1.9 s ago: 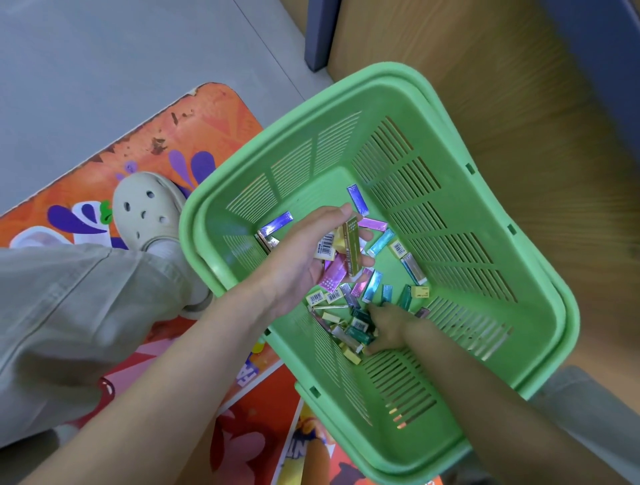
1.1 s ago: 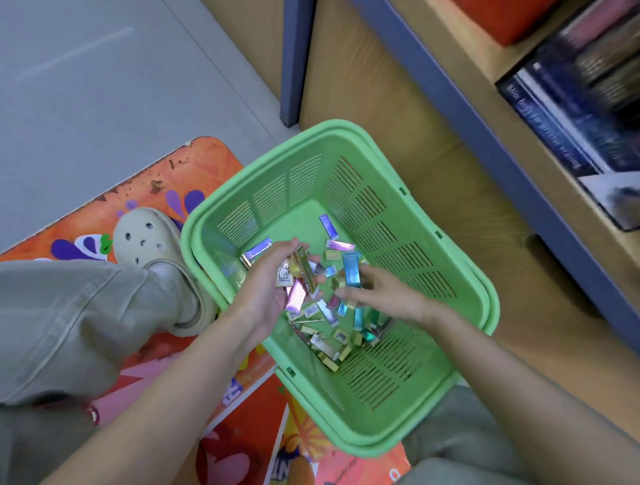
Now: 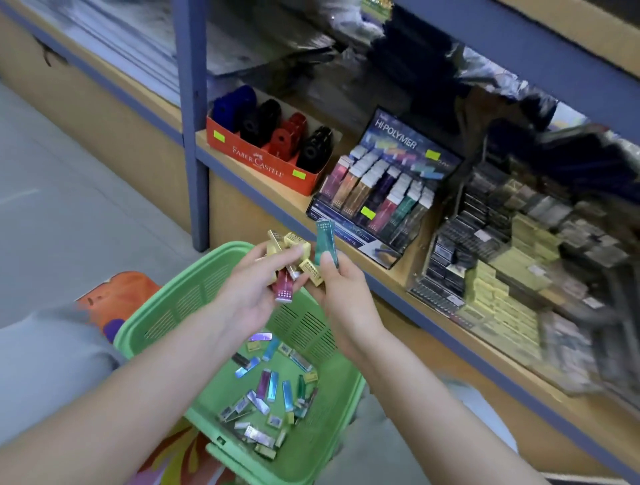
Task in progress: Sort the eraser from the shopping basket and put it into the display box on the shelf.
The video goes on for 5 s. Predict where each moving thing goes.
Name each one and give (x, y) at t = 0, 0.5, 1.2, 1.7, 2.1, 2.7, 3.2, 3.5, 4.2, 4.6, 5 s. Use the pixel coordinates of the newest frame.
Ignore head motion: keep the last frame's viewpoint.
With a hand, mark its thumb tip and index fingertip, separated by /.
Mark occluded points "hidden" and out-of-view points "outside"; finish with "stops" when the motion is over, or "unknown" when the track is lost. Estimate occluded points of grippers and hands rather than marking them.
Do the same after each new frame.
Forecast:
teal slim eraser: (326, 243) (347, 219) (434, 194) (419, 196) (412, 196) (405, 205) (401, 211) stops
gold slim eraser: (283, 253) (309, 232) (327, 211) (322, 198) (326, 202) (335, 215) (329, 218) (334, 238) (421, 276) (434, 280) (441, 294)
small yellow eraser: (311, 271) (323, 259) (342, 240) (332, 229) (338, 236) (342, 246) (341, 243) (343, 266) (526, 298) (509, 301) hidden
small yellow eraser: (296, 245) (323, 225) hidden hidden hidden (334, 230) (360, 248) (375, 259) (414, 287) (427, 291) (427, 298)
small yellow eraser with barcode: (273, 250) (297, 257) hidden hidden hidden (320, 242) hidden hidden hidden hidden (414, 304)
pink slim eraser: (284, 287) (312, 272) (339, 257) (330, 245) (334, 252) (335, 261) (336, 258) (336, 279) (412, 309) (422, 312) (415, 319)
left hand: (308, 250)/(296, 244) (329, 219)/(326, 223) (356, 219)/(353, 214) (346, 205)/(343, 204) (353, 215)/(350, 211) (353, 215)/(351, 220) (346, 216)/(346, 220) (349, 235)/(351, 238) (440, 270)/(432, 271) (452, 273)/(445, 276) (457, 281)/(454, 288)
right hand: (322, 253)/(302, 249) (337, 228)/(320, 224) (439, 198)/(434, 194) (427, 188)/(424, 186) (419, 184)/(409, 182) (413, 196)/(413, 180) (364, 229)/(362, 211) (341, 277)/(343, 255) (527, 303)/(532, 292) (498, 297)/(505, 289) (504, 272)/(496, 269)

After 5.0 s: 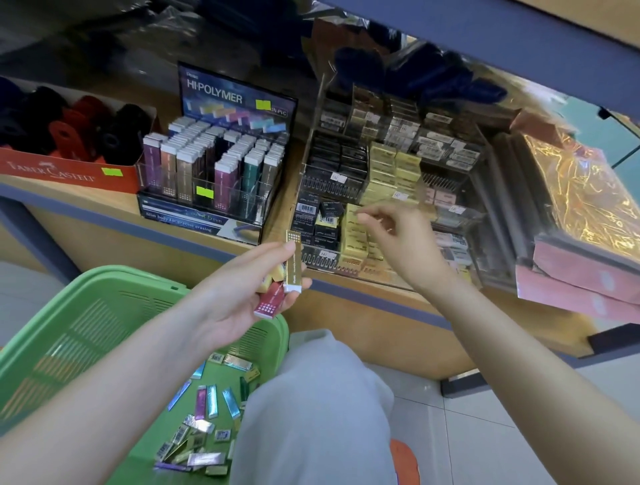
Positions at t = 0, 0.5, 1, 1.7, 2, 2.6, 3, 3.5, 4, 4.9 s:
gold slim eraser: (293, 261) (288, 241) (268, 202) (280, 185) (256, 191) stops
small yellow eraser: (277, 272) (246, 265) (168, 249) (161, 231) (167, 225) (267, 229) (383, 238) (380, 242) (374, 241) hidden
small yellow eraser with barcode: (264, 284) (230, 278) (192, 269) (142, 256) (130, 242) (190, 271) (200, 276) (207, 278) (190, 272) (110, 270)
pink slim eraser: (270, 300) (237, 293) (151, 280) (141, 271) (135, 274) (191, 309) (205, 306) (217, 305) (206, 287) (155, 193)
pink slim eraser: hidden hidden hidden hidden hidden hidden hidden (213, 272) (181, 279) (113, 296)
left hand: (299, 243)/(305, 250) (268, 237)/(278, 239) (182, 219)/(193, 227) (164, 222)/(168, 223) (159, 216)/(174, 211) (222, 275)/(220, 255) (232, 281)/(235, 263) (238, 279)/(243, 265) (226, 264)/(222, 262) (122, 243)/(129, 252)
right hand: (358, 214)/(352, 213) (297, 236)/(300, 230) (250, 200)/(252, 194) (267, 173)/(270, 158) (237, 180)/(219, 159) (270, 235)/(257, 224) (386, 230)/(387, 235) (380, 257)/(384, 236) (377, 229)/(374, 211) (178, 179)/(181, 178)

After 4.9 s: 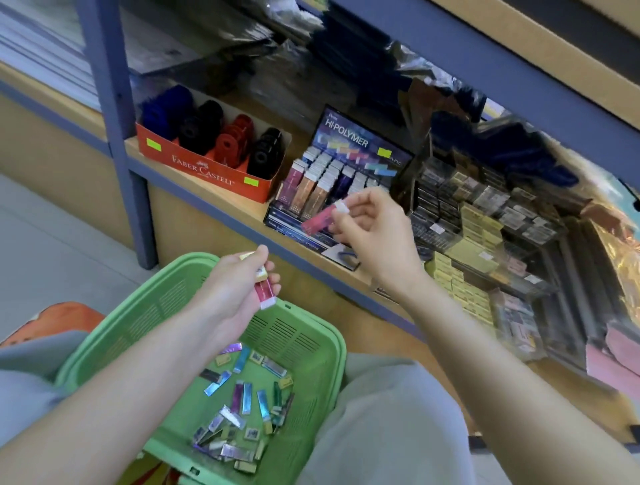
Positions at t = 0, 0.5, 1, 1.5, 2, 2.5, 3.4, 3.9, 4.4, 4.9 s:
small yellow eraser with barcode: (256, 268) (246, 262) (242, 239) (228, 228) (207, 228) (220, 223) (226, 225) (239, 261) (379, 312) (472, 299)
pink slim eraser: (324, 218) (341, 178) (294, 160) (278, 182) (271, 178) (271, 178) hidden hidden hidden hidden
pink slim eraser: (264, 292) (252, 284) (255, 269) (244, 247) (230, 236) (307, 163) (281, 183) (289, 183) stops
left hand: (269, 248)/(274, 257) (252, 246)/(255, 247) (251, 225)/(259, 230) (241, 217)/(243, 224) (219, 217)/(227, 214) (239, 220)/(243, 210) (223, 219)/(229, 199) (245, 248)/(243, 229) (382, 295)/(370, 289) (445, 292)/(451, 276)
right hand: (334, 208)/(339, 208) (346, 168)/(352, 164) (309, 146)/(308, 138) (285, 169)/(285, 156) (224, 259)/(235, 249) (317, 150)/(314, 150) (286, 169)/(287, 164) (261, 257)/(254, 216) (366, 320)/(371, 296) (471, 293)/(476, 293)

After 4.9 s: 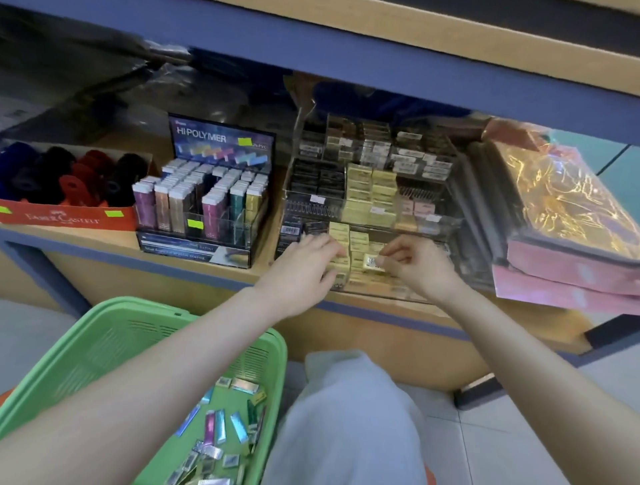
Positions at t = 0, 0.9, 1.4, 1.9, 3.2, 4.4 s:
copper slim eraser: hidden hidden hidden hidden (122, 413) (106, 423)
small yellow eraser: hidden hidden hidden hidden (114, 383) (106, 410)
pink slim eraser: hidden hidden (211, 371) (211, 371) hidden (203, 405)
left hand: (339, 264)/(347, 247) (328, 275)/(344, 248) (101, 397)/(109, 374) (33, 426)/(9, 392) (94, 405)/(129, 398) (90, 403)/(98, 401)
right hand: (375, 257)/(381, 256) (378, 255)/(373, 250) (231, 358)/(218, 343) (201, 474)/(194, 438) (110, 388)/(112, 385) (183, 423)/(195, 393)

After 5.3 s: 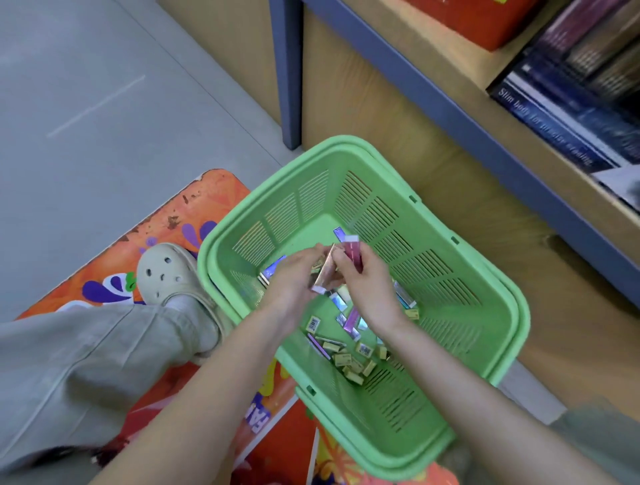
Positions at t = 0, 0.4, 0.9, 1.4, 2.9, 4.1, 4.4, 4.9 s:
copper slim eraser: (326, 271) (325, 285) (313, 278) (301, 268) (280, 289) (307, 334) (409, 310) hidden
small yellow eraser: hidden hidden (326, 254) (317, 242) (299, 264) (379, 321) (421, 350) outside
pink slim eraser: (352, 253) (323, 254) (314, 258) (307, 252) (291, 271) (315, 283) (368, 284) (586, 325)
blue slim eraser: hidden hidden hidden hidden (325, 304) (341, 258) (414, 266) outside
small yellow eraser: hidden hidden hidden (347, 292) (335, 297) (382, 292) (525, 368) outside
left hand: (326, 248)/(342, 251) (322, 243)/(341, 248) (328, 234)/(335, 241) (317, 225)/(327, 228) (300, 243)/(309, 248) (346, 276)/(335, 278) (454, 312)/(434, 311) outside
right hand: (334, 250)/(330, 255) (331, 264)/(326, 237) (340, 246)/(323, 240) (355, 309)/(367, 272) (336, 307)/(334, 293) (345, 275)/(348, 291) (456, 323)/(480, 289) outside

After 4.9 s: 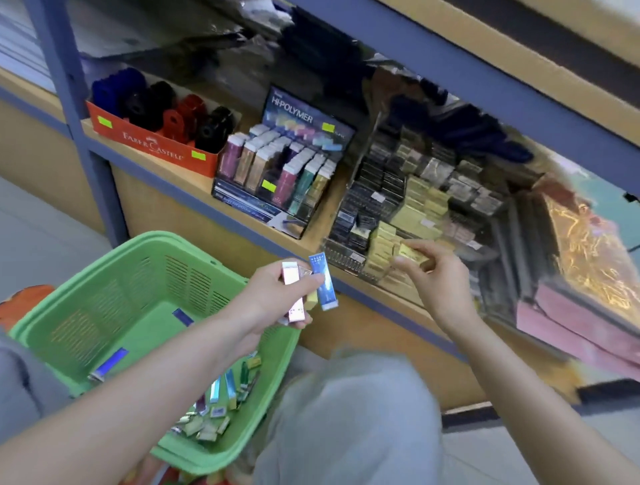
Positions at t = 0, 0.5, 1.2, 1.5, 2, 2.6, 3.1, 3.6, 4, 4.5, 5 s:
copper slim eraser: hidden hidden hidden hidden hidden (208, 171) (203, 162) (203, 166) (226, 190) (276, 211) (304, 238)
small yellow eraser: (311, 299) (351, 289) (338, 276) (299, 260) (239, 223) (219, 194) (214, 185) (216, 178) (246, 206) (369, 208) (427, 263)
pink slim eraser: (293, 291) (335, 280) (320, 267) (279, 250) (217, 215) (197, 185) (191, 179) (191, 178) (210, 198) (262, 222) (283, 242)
blue slim eraser: (323, 281) (356, 274) (341, 261) (337, 225) (312, 137) (279, 130) (277, 135) hidden hidden hidden hidden
small yellow eraser: (408, 254) (429, 254) (432, 254) hidden hidden hidden hidden hidden hidden hidden hidden
left hand: (324, 274)/(318, 277) (364, 264)/(357, 266) (349, 253)/(346, 255) (312, 233)/(312, 236) (248, 195)/(248, 201) (222, 163)/(225, 170) (216, 155)/(219, 163) (216, 171)/(221, 167) (243, 194)/(241, 194) (287, 212)/(293, 218) (312, 238)/(310, 246)
right hand: (393, 253)/(399, 239) (426, 256)/(426, 245) (347, 264)/(349, 272) (348, 225)/(344, 227) (317, 122)/(316, 123) (271, 121)/(273, 119) (264, 128)/(264, 124) (218, 155)/(218, 168) (252, 200)/(244, 191) (364, 210)/(373, 199) (431, 268)/(429, 258)

